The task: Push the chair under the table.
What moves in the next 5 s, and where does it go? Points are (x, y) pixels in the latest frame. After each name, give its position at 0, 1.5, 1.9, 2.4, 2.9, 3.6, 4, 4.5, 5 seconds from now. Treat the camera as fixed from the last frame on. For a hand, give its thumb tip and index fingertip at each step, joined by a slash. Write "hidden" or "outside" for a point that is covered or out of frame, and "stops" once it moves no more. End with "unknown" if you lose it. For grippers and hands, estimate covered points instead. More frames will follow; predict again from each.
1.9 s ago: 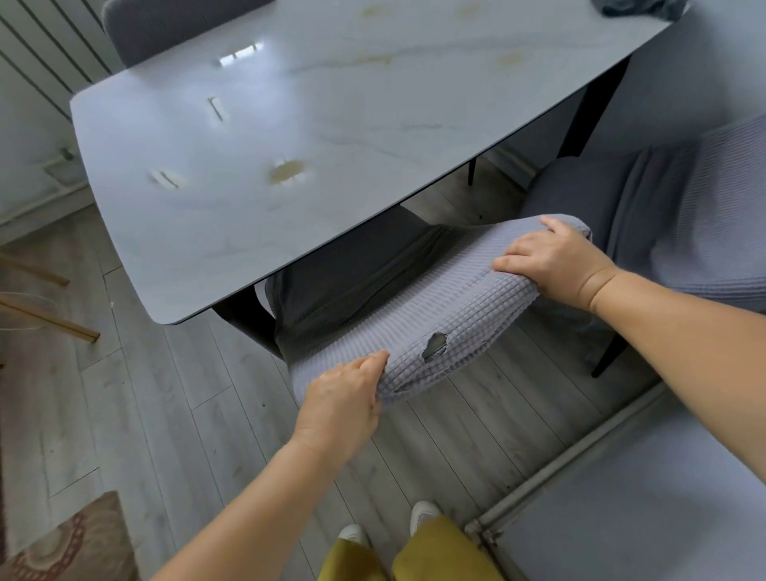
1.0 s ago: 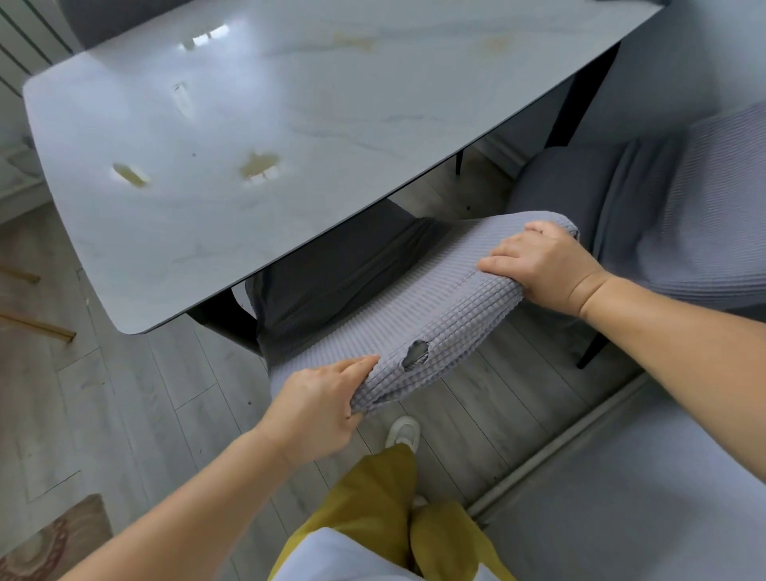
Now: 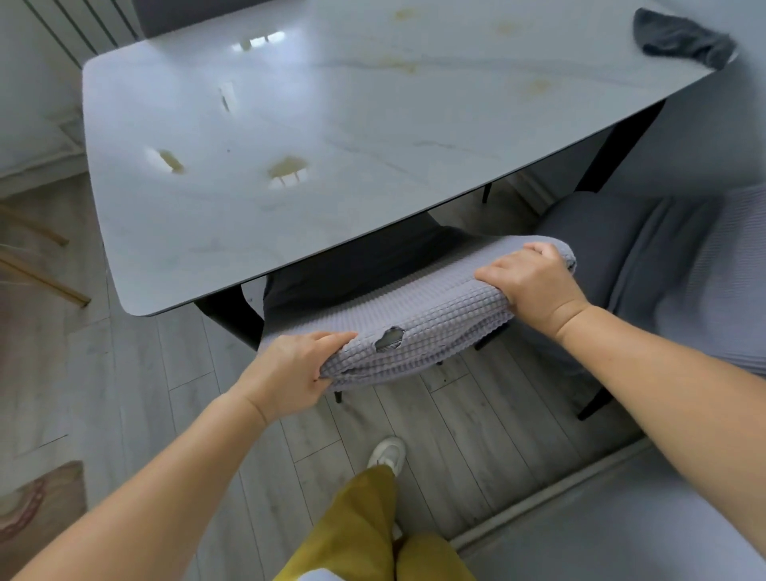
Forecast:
gray fabric-covered dining chair: (401, 305) (398, 295) (395, 294) (427, 274) (565, 199) stops
gray fabric-covered dining chair: (676, 264) (676, 264) (676, 264) (676, 264) (676, 264) (763, 266) outside (703, 294) (666, 279)
left hand: (327, 377)/(352, 337) (301, 381)/(329, 330) (337, 361)/(351, 314) (450, 286)/(441, 260) (676, 259)/(679, 223) outside outside outside (743, 363)/outside
right hand: (515, 284)/(491, 282) (501, 264)/(471, 259) (506, 268)/(476, 254) (523, 274)/(503, 220) outside outside outside outside outside

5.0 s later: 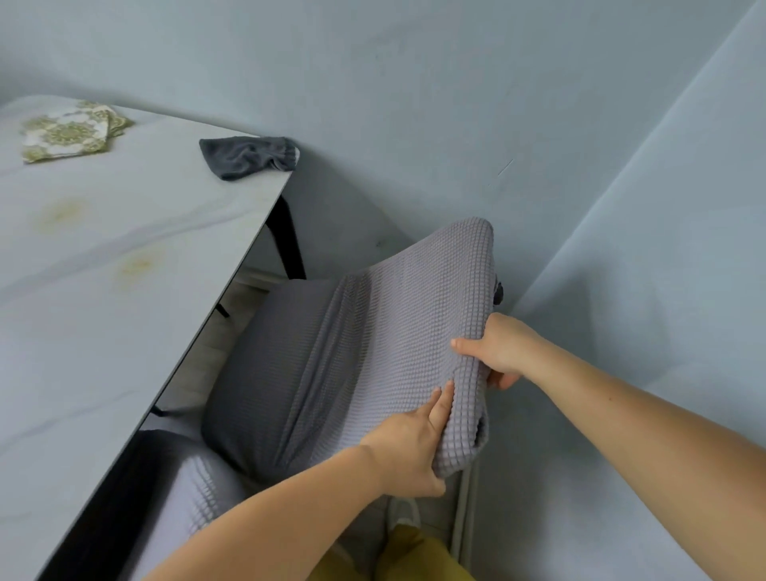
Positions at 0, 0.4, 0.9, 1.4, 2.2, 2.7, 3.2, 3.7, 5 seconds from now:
gray fabric-covered dining chair: (377, 359) (371, 371) (370, 347) (378, 348) (356, 321) (323, 322) (331, 332) (338, 341) (321, 308)
left hand: (447, 475)/(456, 373) (410, 503)/(427, 392) (476, 380)/(433, 345) (450, 387)/(443, 345) (408, 355)/(407, 311) (346, 368)/(352, 307) (357, 378)/(347, 327) (374, 383)/(359, 332) (323, 338)/(311, 320)
right hand: (449, 341)/(473, 344) (487, 339)/(478, 322) (462, 354)/(429, 334) (478, 340)/(450, 338) (424, 315)/(397, 311) (393, 338)/(357, 322) (392, 287)/(371, 293) (412, 292)/(397, 301) (372, 250)/(354, 253)

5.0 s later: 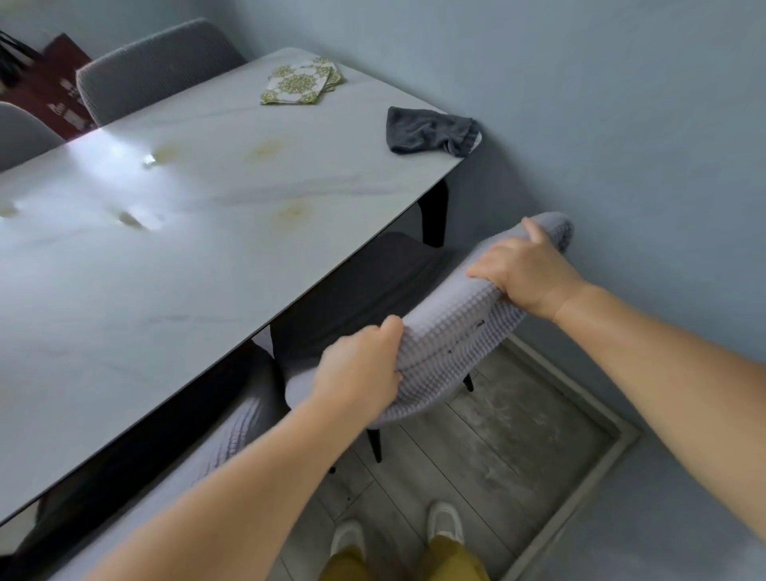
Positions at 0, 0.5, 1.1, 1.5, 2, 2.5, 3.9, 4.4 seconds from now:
gray fabric-covered dining chair: (425, 317) (425, 339) (432, 356) (435, 318) (401, 305) (400, 285) (400, 280) (400, 265)
left hand: (398, 360)/(392, 337) (395, 422)/(412, 356) (451, 444)/(450, 367) (427, 376)/(430, 319) (347, 337)/(353, 292) (351, 314)/(356, 270) (349, 341)/(336, 307) (365, 241)/(352, 269)
right hand: (506, 281)/(482, 277) (528, 313)/(497, 304) (547, 311)/(521, 312) (525, 265)/(505, 270) (459, 245)/(438, 246) (449, 232)/(432, 235) (445, 238)/(423, 237) (442, 229)/(408, 215)

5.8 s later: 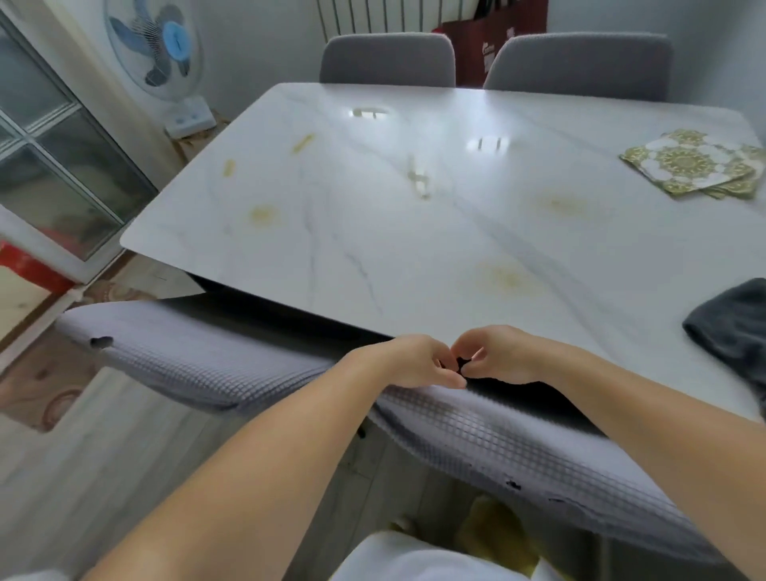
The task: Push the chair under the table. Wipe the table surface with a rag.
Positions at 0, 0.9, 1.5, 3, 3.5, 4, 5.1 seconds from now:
gray fabric-covered dining chair: (209, 353) (209, 353) (209, 353) (207, 368) (187, 355) (193, 357) hidden
gray fabric-covered dining chair: (527, 461) (527, 461) (500, 460) (364, 371) stops
dark gray rag: (733, 329) (733, 329) (733, 329) hidden hidden hidden outside
left hand: (466, 379)/(459, 369) (414, 431)/(436, 386) (413, 421)/(418, 405) (190, 410)/(164, 341) (218, 390)/(152, 342) (209, 404)/(160, 340) (674, 333)/(675, 312)
right hand: (459, 368)/(446, 358) (471, 439)/(474, 401) (534, 490)/(492, 437) (272, 397)/(267, 362) (258, 390)/(255, 374) (265, 394)/(258, 374) (741, 343)/(747, 314)

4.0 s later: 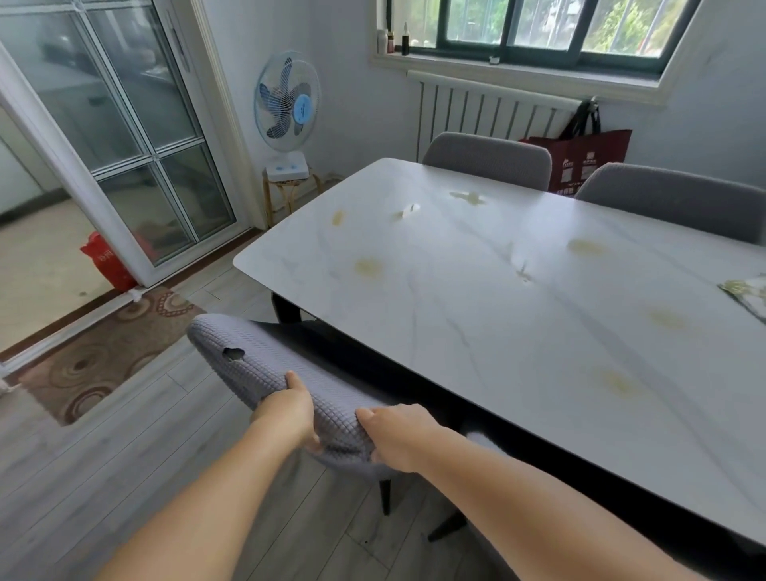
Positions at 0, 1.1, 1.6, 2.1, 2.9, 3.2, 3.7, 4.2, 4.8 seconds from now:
gray fabric-covered dining chair: (305, 389) hidden hidden hidden hidden hidden hidden (441, 343) (441, 343)
dark gray rag: hidden outside outside outside (698, 298) (685, 311) (651, 285) (631, 338) (718, 392)
left hand: (316, 443)/(281, 365) outside outside outside (651, 310)/(632, 311) (599, 324)/(597, 325) (586, 289)/(591, 284) (543, 364)/(546, 360) (618, 391)/(635, 380)
right hand: (376, 446)/(370, 423) outside outside outside (627, 312)/(627, 293) (611, 334)/(603, 308) (595, 300)/(592, 280) (569, 360)/(557, 333) (647, 409)/(636, 375)

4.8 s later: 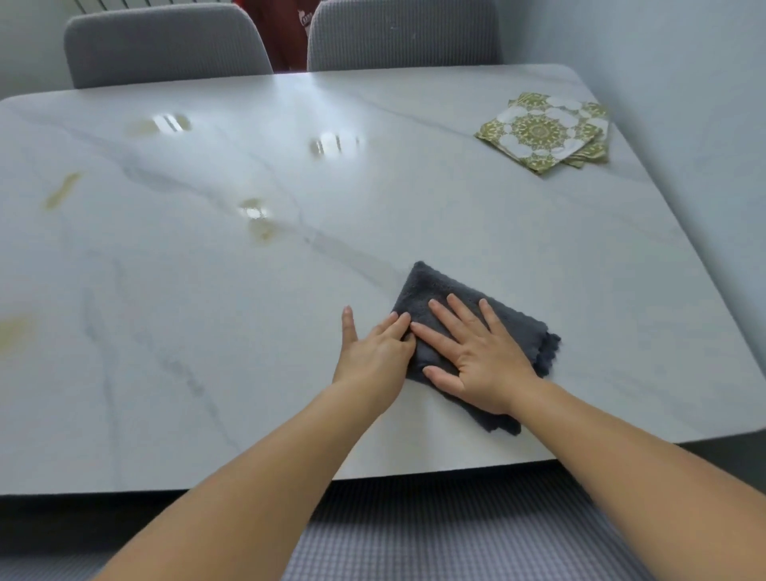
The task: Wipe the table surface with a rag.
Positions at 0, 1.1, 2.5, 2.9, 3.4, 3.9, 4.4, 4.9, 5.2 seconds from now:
dark gray rag: (473, 341) (489, 349) (184, 280) (262, 201) (327, 230) (329, 247) (196, 272) outside outside
left hand: (398, 351)/(414, 319) (409, 354)/(427, 314) (109, 313)/(131, 271) (201, 222)/(220, 195) (281, 239)/(294, 212) (277, 250)/(293, 224) (130, 272)/(154, 247) outside outside
right hand: (427, 366)/(412, 316) (441, 367)/(430, 315) (141, 307)/(133, 270) (223, 216)/(223, 192) (284, 236)/(294, 208) (275, 248)/(297, 219) (137, 274)/(157, 240) outside outside

